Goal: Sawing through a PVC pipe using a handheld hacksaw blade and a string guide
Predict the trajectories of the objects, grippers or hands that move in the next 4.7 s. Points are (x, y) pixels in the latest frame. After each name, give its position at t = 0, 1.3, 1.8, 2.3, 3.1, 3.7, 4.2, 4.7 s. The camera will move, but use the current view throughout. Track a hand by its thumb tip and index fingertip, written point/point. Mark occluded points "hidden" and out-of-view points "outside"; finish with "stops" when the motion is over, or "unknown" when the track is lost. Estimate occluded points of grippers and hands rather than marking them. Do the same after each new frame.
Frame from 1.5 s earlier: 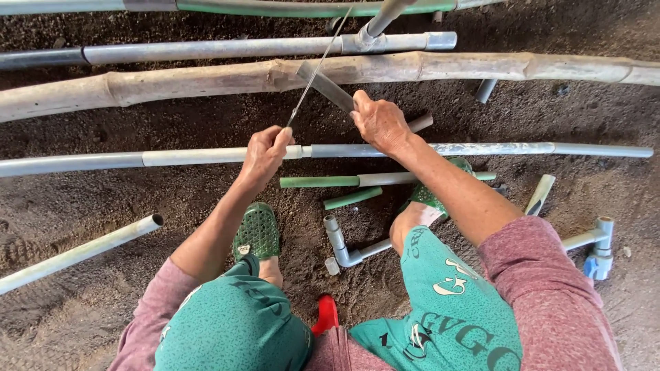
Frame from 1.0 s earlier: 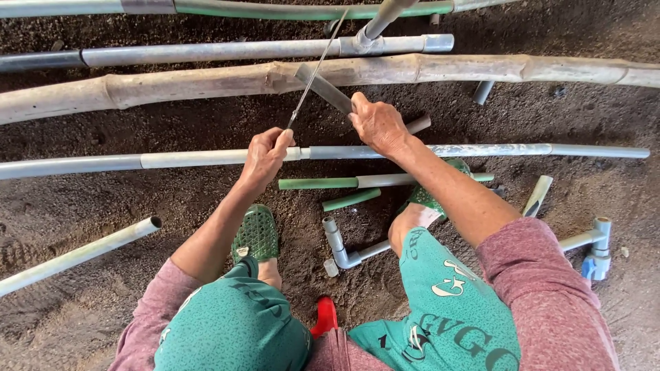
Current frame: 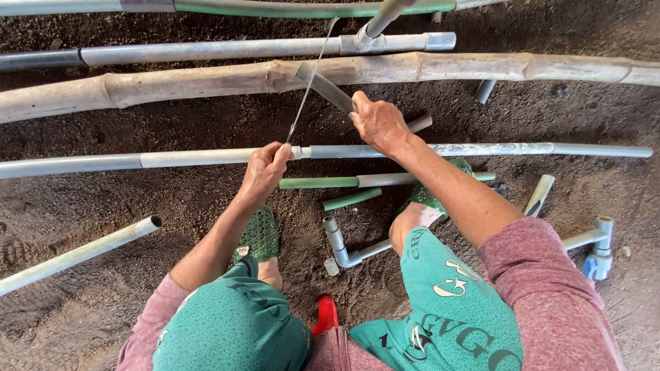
small metal hacksaw: (309, 87) (309, 84) (309, 80) (311, 75) (313, 75) (310, 76) (314, 70) (311, 58)
grey PVC pipe: (341, 100) (342, 96) (341, 97) (341, 98) (342, 99) (341, 97) (342, 98) (340, 82)
left hand: (286, 142)/(293, 157) (288, 146)/(294, 159) (286, 140)/(292, 152) (284, 137)/(291, 151) (282, 133)/(289, 148) (285, 135)/(290, 149) (283, 131)/(289, 145) (282, 124)/(287, 138)
right hand: (351, 113)/(357, 110) (352, 111)/(358, 109) (351, 111)/(358, 108) (352, 112)/(358, 109) (357, 109)/(363, 113) (362, 100)/(362, 106) (354, 107)/(354, 91) (396, 180)/(392, 160)

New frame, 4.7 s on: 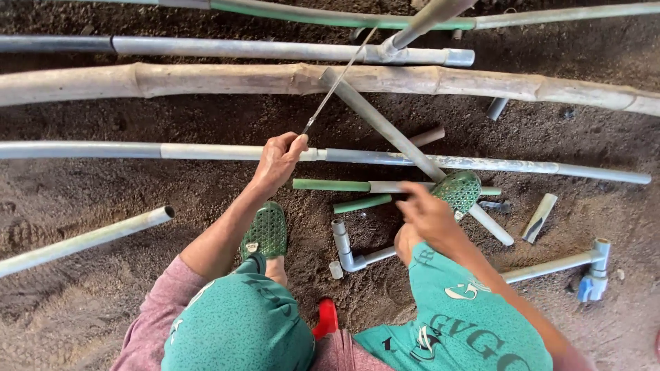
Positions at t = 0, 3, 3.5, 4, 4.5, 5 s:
small metal hacksaw: (337, 82) (332, 103) (335, 97) (338, 93) (334, 94) (330, 101)
grey PVC pipe: (361, 106) (359, 121) stops
left hand: (303, 139)/(306, 152) (307, 153)/(310, 167) (306, 147)/(308, 162) (306, 143)/(308, 157) (307, 145)/(309, 159) (307, 156)/(309, 170)
right hand: (405, 201)/(402, 182) (366, 135)/(374, 133) stops

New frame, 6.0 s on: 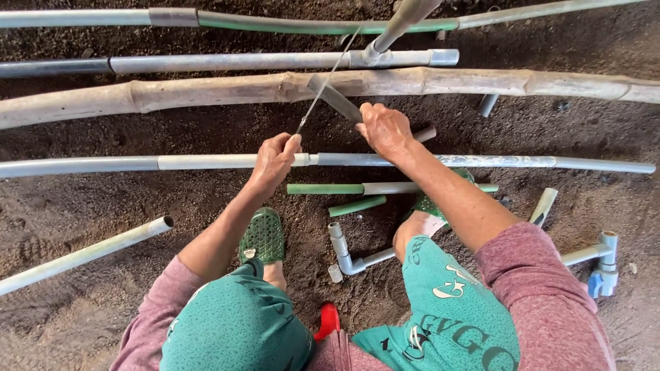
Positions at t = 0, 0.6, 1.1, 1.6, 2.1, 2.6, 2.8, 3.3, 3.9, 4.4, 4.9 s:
small metal hacksaw: (327, 81) (319, 94) (320, 91) (323, 81) (321, 83) (321, 92) (323, 82) (321, 84) (319, 92) (323, 80) (324, 79)
left hand: (297, 138)/(300, 153) (300, 150)/(303, 166) (295, 146)/(300, 162) (294, 138)/(298, 152) (297, 141)/(301, 155) (301, 151)/(305, 165) (294, 140)/(298, 155) (299, 142)/(303, 156) (298, 148)/(302, 161) (296, 139)/(300, 153) (297, 136)/(302, 150)
right hand: (350, 117)/(345, 109) (359, 127)/(366, 121) stops

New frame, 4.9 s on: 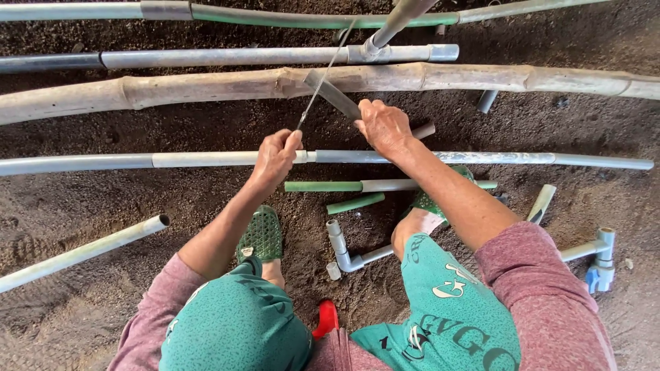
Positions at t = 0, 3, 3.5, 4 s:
right hand: (355, 126)/(364, 118) (382, 90)/(357, 85) (359, 124)/(365, 116) (357, 124)/(365, 116)

